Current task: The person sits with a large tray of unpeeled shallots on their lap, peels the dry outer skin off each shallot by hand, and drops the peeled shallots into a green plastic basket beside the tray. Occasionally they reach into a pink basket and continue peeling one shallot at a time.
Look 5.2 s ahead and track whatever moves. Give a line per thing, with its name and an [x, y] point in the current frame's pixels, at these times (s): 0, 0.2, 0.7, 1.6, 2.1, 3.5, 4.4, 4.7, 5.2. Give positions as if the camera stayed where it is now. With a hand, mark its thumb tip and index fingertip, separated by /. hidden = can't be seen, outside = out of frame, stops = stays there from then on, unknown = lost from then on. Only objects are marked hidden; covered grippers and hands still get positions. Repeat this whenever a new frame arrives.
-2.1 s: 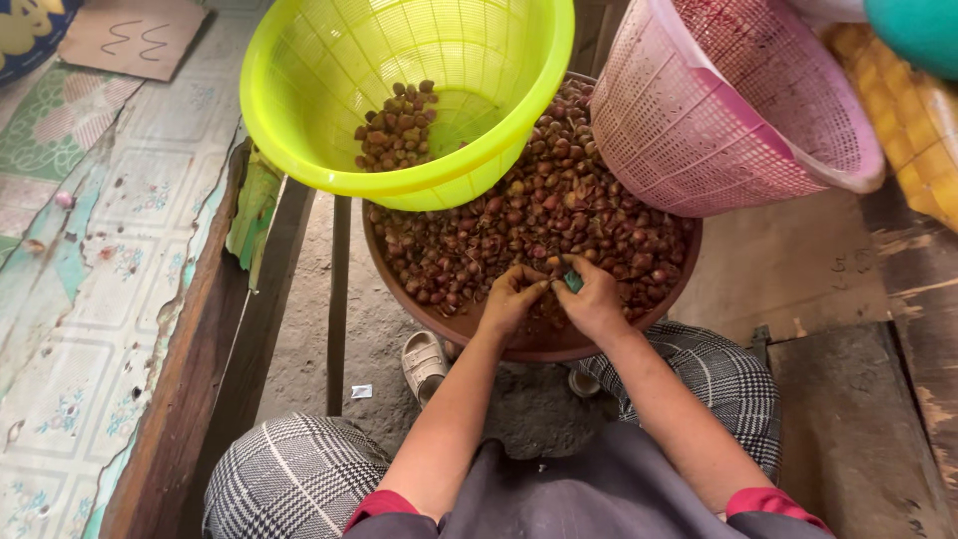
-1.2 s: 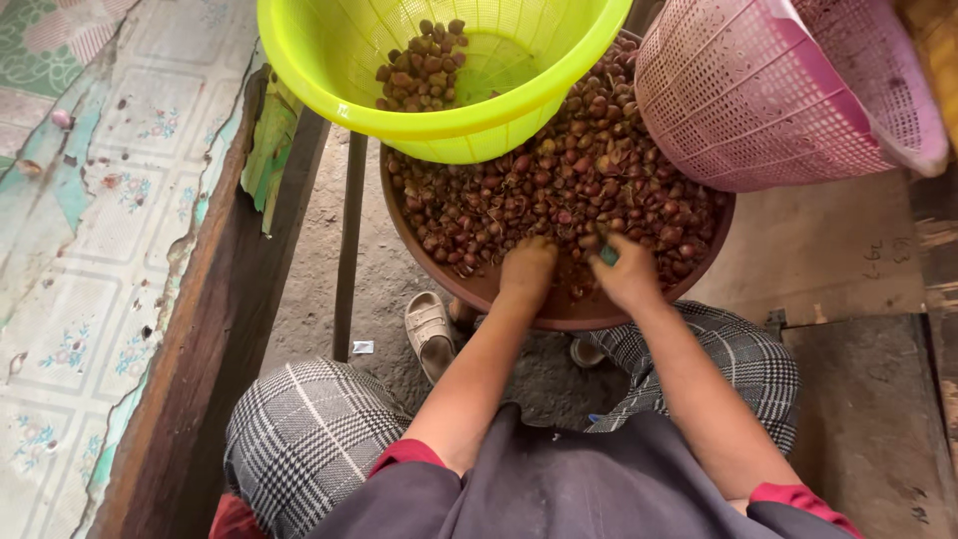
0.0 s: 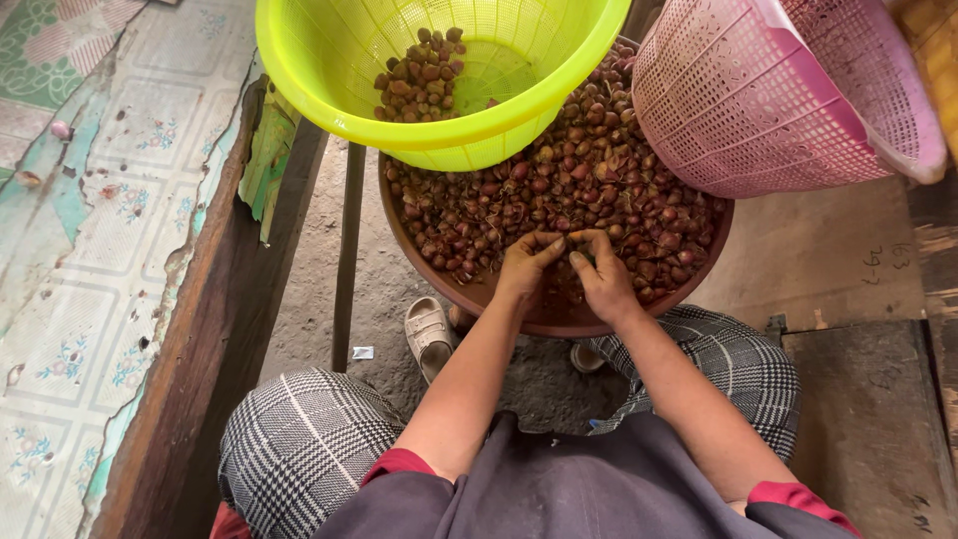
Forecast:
small knife with teal handle: [601, 253] [600, 255] [598, 259] [618, 241] [608, 248] [614, 244] hidden hidden [610, 257]
small reddish shallot: hidden hidden hidden [576, 237] [573, 236] [577, 248] [569, 242] [579, 243] [573, 258]
left hand: [560, 240]/[559, 236] [572, 250]/[569, 242] [543, 232]/[544, 230] [567, 233]/[572, 225] [562, 235]/[567, 223] [569, 247]/[576, 237] [568, 247]/[564, 232] [570, 250]/[570, 242] [560, 246]/[569, 258]
right hand: [575, 256]/[579, 240] [579, 246]/[582, 235] [567, 258]/[575, 247] [590, 232]/[589, 223] [581, 252]/[589, 224] [592, 239]/[592, 238] [580, 255]/[580, 243] [588, 244]/[587, 235] [590, 247]/[601, 218]

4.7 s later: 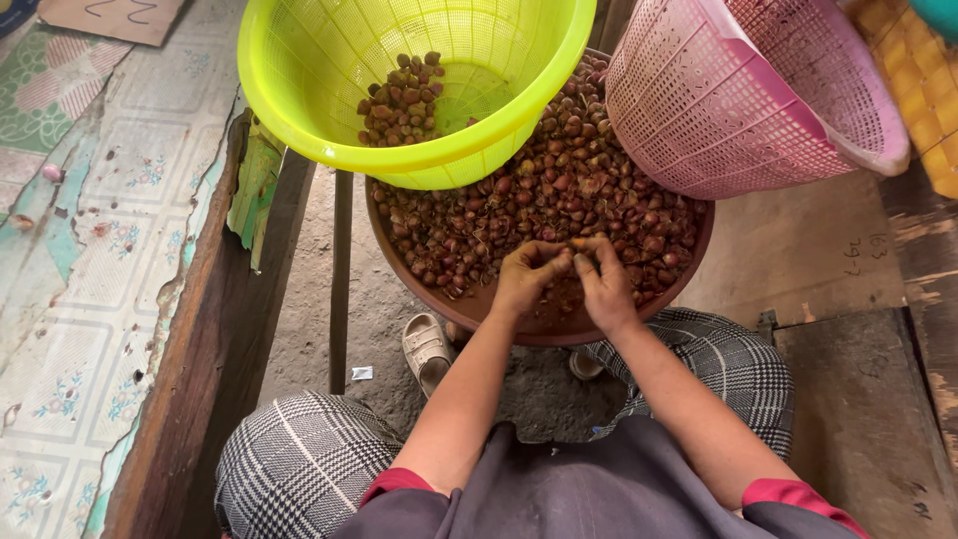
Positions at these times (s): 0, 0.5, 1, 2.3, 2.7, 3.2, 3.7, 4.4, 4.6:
small knife with teal handle: hidden [599, 264] [597, 263] [575, 247] [573, 248] hidden hidden [570, 252] hidden
left hand: [560, 259]/[560, 251] [550, 255]/[560, 267] [545, 235]/[554, 243] [547, 239]/[553, 242] [550, 240]/[549, 244] [545, 248]/[544, 249] [565, 245]/[563, 248] [539, 199]/[542, 185] [508, 252]/[506, 238]
right hand: [576, 252]/[575, 243] [579, 255]/[588, 226] [566, 263]/[578, 226] [580, 257]/[569, 231] [579, 253]/[572, 236] [566, 246]/[559, 235] [564, 245]/[561, 240] [559, 263]/[561, 247] [529, 288]/[529, 259]

